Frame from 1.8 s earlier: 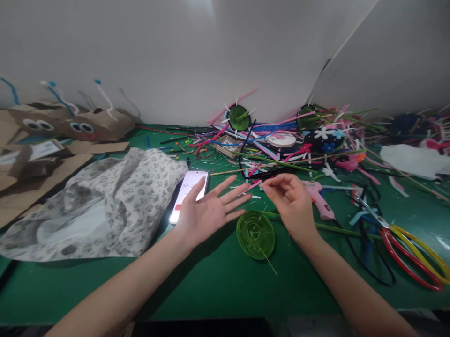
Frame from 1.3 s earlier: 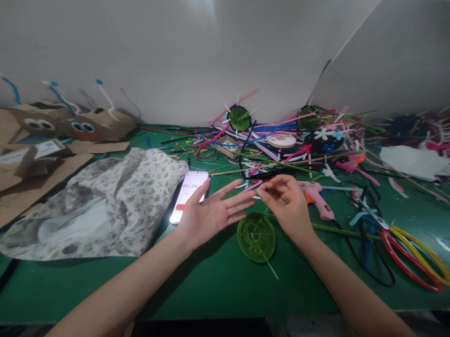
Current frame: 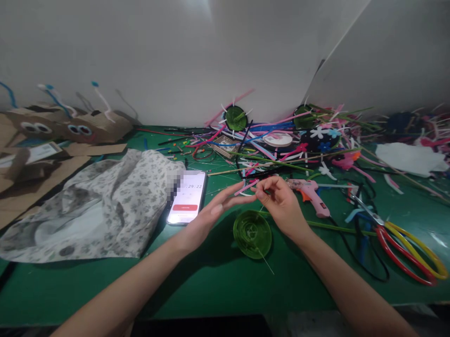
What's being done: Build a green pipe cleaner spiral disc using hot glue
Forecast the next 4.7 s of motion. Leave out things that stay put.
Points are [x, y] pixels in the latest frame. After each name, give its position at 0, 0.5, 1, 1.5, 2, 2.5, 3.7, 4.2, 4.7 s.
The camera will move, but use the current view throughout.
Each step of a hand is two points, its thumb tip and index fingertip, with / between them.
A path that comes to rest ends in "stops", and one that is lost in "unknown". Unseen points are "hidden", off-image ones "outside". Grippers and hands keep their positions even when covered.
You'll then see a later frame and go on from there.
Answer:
green pipe cleaner spiral disc: [252, 234] [252, 234] [251, 235] [249, 238] [249, 238] [242, 234] [239, 233] [238, 224] [241, 222]
pink hot glue gun: [309, 192] [309, 192] [309, 192] [309, 192] [309, 192] [309, 192] [309, 192] [307, 189] [282, 193]
left hand: [222, 201]/[245, 183] [222, 201]/[247, 183] [245, 221]/[245, 193] [243, 226]/[248, 198] [245, 230]/[247, 196] [239, 222]/[242, 207] [238, 216]/[237, 208] [234, 208]/[231, 200] [235, 208]/[231, 199]
right hand: [257, 190]/[266, 191] [264, 184]/[273, 190] [270, 183]/[265, 178] [262, 224]/[265, 217] [260, 220]/[255, 218] [256, 211]/[249, 203] [306, 190]/[309, 190] [303, 194]/[314, 189] [283, 201]/[291, 196]

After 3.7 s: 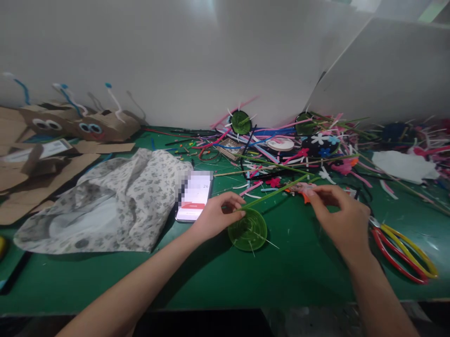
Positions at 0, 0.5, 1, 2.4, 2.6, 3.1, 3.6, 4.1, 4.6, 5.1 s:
green pipe cleaner spiral disc: [247, 229] [246, 221] [248, 219] [249, 220] [249, 220] [249, 220] [250, 221] [252, 226] stops
pink hot glue gun: [308, 192] [309, 191] [287, 194] [284, 195] [284, 195] [284, 195] [286, 193] [292, 187] stops
left hand: [245, 214]/[245, 206] [242, 206]/[239, 199] [242, 206]/[239, 198] [243, 206]/[239, 199] [243, 207]/[239, 200] [243, 207]/[239, 200] [244, 207]/[239, 200] [246, 212]/[243, 205] [245, 212]/[240, 206] [245, 211]/[240, 206]
right hand: [310, 191]/[312, 191] [305, 196]/[316, 192] [286, 201]/[295, 197] [285, 204]/[295, 203] [284, 204]/[295, 203] [283, 204]/[296, 203] [285, 202]/[297, 201] [282, 193]/[271, 183] [279, 202]/[274, 202] [276, 217]/[274, 220]

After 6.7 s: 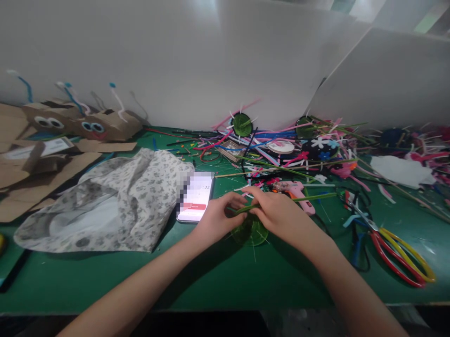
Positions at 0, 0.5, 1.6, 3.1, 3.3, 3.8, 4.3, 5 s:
pink hot glue gun: [295, 192] [295, 192] [287, 194] [280, 197] [280, 196] [279, 196] [280, 196] [287, 195]
right hand: [256, 210]/[243, 193] [254, 211]/[243, 188] [289, 201]/[297, 197] [282, 206]/[293, 207] [282, 206]/[293, 207] [281, 206]/[295, 207] [282, 205]/[296, 206] [287, 198]/[284, 184]

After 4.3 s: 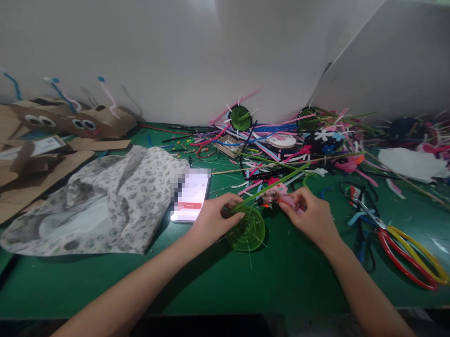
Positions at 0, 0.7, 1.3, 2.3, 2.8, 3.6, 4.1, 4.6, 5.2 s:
pink hot glue gun: [278, 195] [285, 195] [285, 195] [285, 195] [285, 195] [285, 195] [285, 195] [285, 195] [289, 194]
right hand: [281, 204]/[296, 205] [286, 196]/[284, 181] [271, 208]/[267, 207] [275, 224]/[271, 210] [266, 230]/[274, 206] [261, 209]/[247, 184] [254, 210]/[243, 189] [261, 211]/[251, 194] [288, 199]/[294, 188]

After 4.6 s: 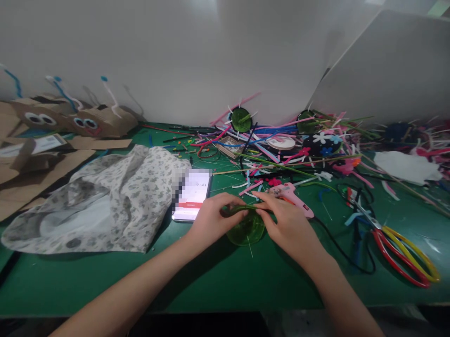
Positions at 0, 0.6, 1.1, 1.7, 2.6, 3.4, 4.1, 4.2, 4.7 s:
pink hot glue gun: [289, 196] [289, 195] [285, 199] [283, 201] [282, 200] [282, 202] [303, 192] [296, 195] [295, 197]
right hand: [262, 210]/[252, 194] [288, 200]/[294, 189] [288, 204]/[290, 193] [287, 206]/[287, 196] [287, 208]/[287, 197] [285, 208]/[287, 197] [301, 197]/[311, 190] [302, 196]/[311, 188] [295, 199]/[293, 189]

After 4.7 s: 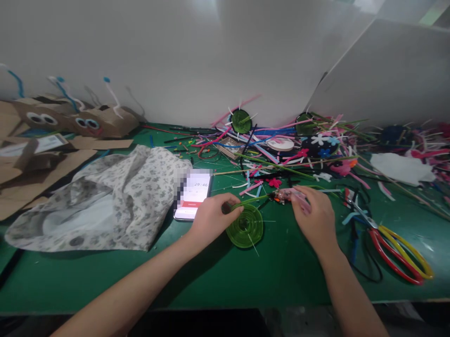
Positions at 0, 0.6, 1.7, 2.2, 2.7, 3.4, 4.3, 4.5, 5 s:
green pipe cleaner spiral disc: [244, 226] [223, 204] [246, 231] [245, 230] [245, 231] [245, 232] [262, 233] [259, 234] [250, 237]
left hand: [241, 208]/[239, 207] [222, 189]/[223, 188] [245, 212]/[246, 210] [245, 212]/[245, 208] [245, 213]/[245, 211] [245, 212]/[245, 211] [259, 236]/[251, 231] [254, 230]/[247, 223] [248, 220]/[244, 213]
right hand: [293, 198]/[292, 189] [287, 199]/[280, 193] [272, 213]/[269, 212] [268, 221]/[267, 214] [270, 226]/[269, 225] [260, 233]/[263, 231] [270, 210]/[259, 190] [261, 212]/[246, 194] [252, 211]/[243, 196]

